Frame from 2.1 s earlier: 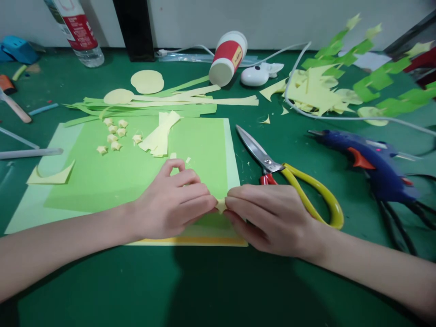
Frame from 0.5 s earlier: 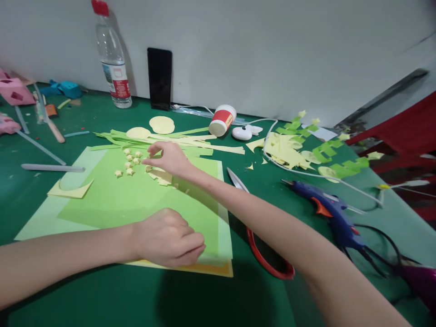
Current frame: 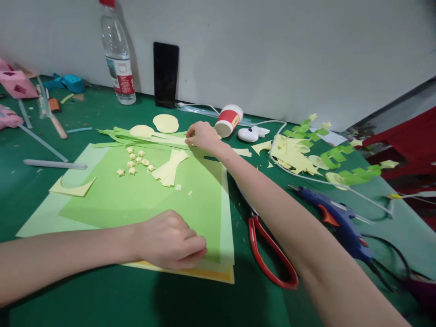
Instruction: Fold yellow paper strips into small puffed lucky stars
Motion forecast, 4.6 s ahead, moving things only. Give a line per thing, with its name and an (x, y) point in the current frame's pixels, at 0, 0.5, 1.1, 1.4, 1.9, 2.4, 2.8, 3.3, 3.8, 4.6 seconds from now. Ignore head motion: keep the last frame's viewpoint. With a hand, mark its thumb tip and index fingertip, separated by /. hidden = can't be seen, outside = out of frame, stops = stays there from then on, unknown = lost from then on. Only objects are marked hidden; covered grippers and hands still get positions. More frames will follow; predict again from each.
long yellow paper strip: (198, 146) (193, 137) (196, 126) (227, 109) (190, 235) (180, 236) (166, 216) (169, 225) (169, 219) (163, 226)
left hand: (199, 248)/(189, 252) (203, 250)/(187, 251) (203, 248)/(189, 251) (199, 211)/(199, 223) (190, 167)/(190, 175) (194, 178)/(195, 175) (200, 187)/(202, 186) (199, 186)/(197, 181) (202, 193)/(200, 187) (205, 201)/(203, 203)
right hand: (183, 137)/(184, 132) (188, 132)/(188, 126) (193, 123)/(194, 119) (214, 103)/(200, 111) (183, 203)/(176, 220) (194, 194)/(194, 194) (201, 195)/(209, 184) (193, 199)/(199, 181) (199, 199)/(204, 194) (199, 211)/(212, 214)

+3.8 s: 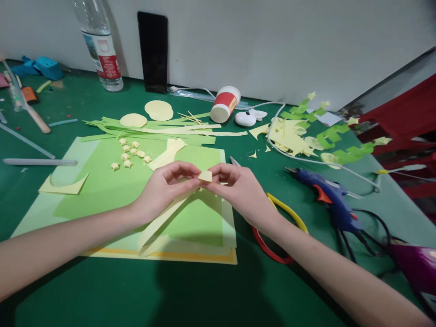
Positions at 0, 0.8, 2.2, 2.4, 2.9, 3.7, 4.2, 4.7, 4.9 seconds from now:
long yellow paper strip: (170, 211) (165, 219) (180, 229) (178, 231) (192, 234) (201, 234) (219, 235) (234, 223) (237, 220)
left hand: (203, 183)/(200, 176) (206, 190)/(204, 192) (204, 193)/(201, 211) (204, 195)/(202, 210) (203, 196)/(197, 211) (209, 200)/(204, 212) (206, 189)/(212, 191) (200, 198)/(213, 191) (200, 200)/(212, 194)
right hand: (199, 188)/(205, 183) (201, 201)/(214, 203) (205, 199)/(211, 197) (204, 198)/(212, 199) (205, 198)/(208, 197) (209, 190)/(209, 191) (207, 194)/(211, 197) (204, 197)/(214, 198) (204, 197)/(215, 199)

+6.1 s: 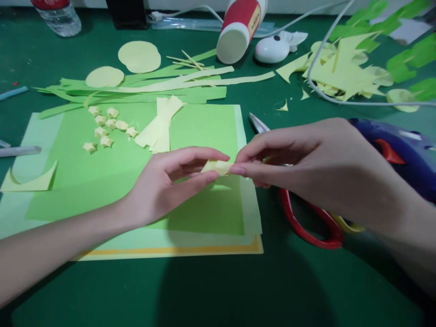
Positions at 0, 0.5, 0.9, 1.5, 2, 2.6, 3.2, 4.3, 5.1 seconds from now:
long yellow paper strip: (221, 167) (231, 170) (223, 176) (219, 177) (222, 177) (223, 178) (219, 195) (220, 197) (208, 199)
left hand: (221, 178)/(232, 165) (217, 174)/(229, 165) (217, 185)/(232, 174) (223, 188)/(231, 178) (223, 178)/(228, 173) (222, 179)/(229, 176) (224, 180)/(225, 173) (218, 176)/(225, 172) (221, 172)/(223, 158)
right hand: (226, 175)/(238, 181) (242, 174)/(248, 186) (229, 179)/(230, 190) (229, 181)/(229, 191) (231, 177)/(238, 192) (225, 183)/(232, 194) (219, 186)/(231, 192) (220, 180)/(228, 184) (220, 181)/(227, 186)

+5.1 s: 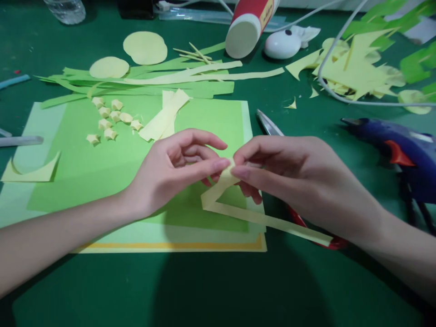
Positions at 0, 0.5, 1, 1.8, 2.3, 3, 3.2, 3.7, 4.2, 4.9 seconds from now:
long yellow paper strip: (215, 193) (228, 184) (223, 198) (223, 199) (235, 188) stops
left hand: (230, 166)/(232, 152) (231, 180)/(230, 180) (231, 180)/(236, 180) (237, 186)/(236, 186) (238, 189)/(239, 188) (238, 191)/(241, 190) (235, 191)/(239, 191) (237, 186)/(235, 191) (234, 186)/(240, 191) (236, 183)/(239, 189)
right hand: (228, 176)/(235, 181) (232, 172)/(236, 175) (235, 178)/(248, 189) (245, 177)/(244, 191) (239, 174)/(244, 187) (235, 175)/(243, 191) (234, 176)/(242, 193) (235, 170)/(243, 184) (236, 177)/(241, 186) (230, 176)/(234, 181)

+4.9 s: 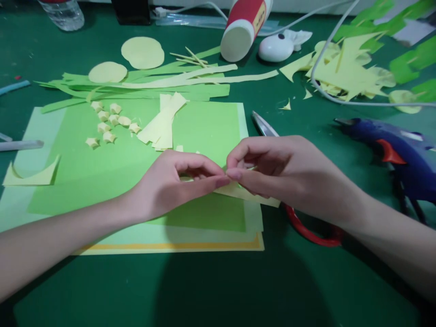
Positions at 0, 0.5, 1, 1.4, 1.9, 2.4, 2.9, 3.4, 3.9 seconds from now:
long yellow paper strip: (232, 188) (219, 173) (215, 185) (217, 194) (217, 191) (220, 190) (224, 203) (231, 209) (228, 209)
left hand: (231, 184)/(234, 189) (223, 165)/(226, 169) (226, 176)/(228, 177) (226, 179)/(218, 188) (224, 174)/(220, 182) (221, 176)/(214, 185) (225, 180)/(215, 199) (223, 179)/(213, 201) (218, 165)/(212, 189)
right hand: (225, 177)/(230, 182) (224, 172)/(232, 176) (224, 171)/(234, 182) (219, 175)/(234, 185) (219, 183)/(248, 203) (231, 173)/(242, 210) (226, 179)/(256, 206) (229, 187)/(245, 210) (222, 189)/(242, 203)

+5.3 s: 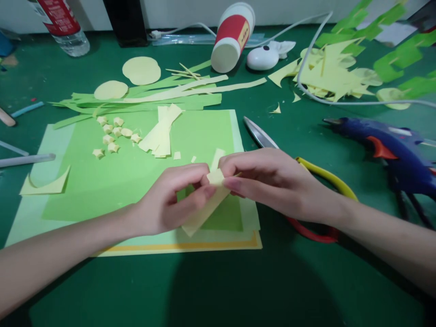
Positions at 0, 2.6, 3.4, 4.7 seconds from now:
long yellow paper strip: (209, 202) (238, 182) (248, 210) (233, 229)
left hand: (217, 187)/(204, 208) (219, 178)/(233, 201) (239, 209)/(246, 211) (235, 220)/(221, 236)

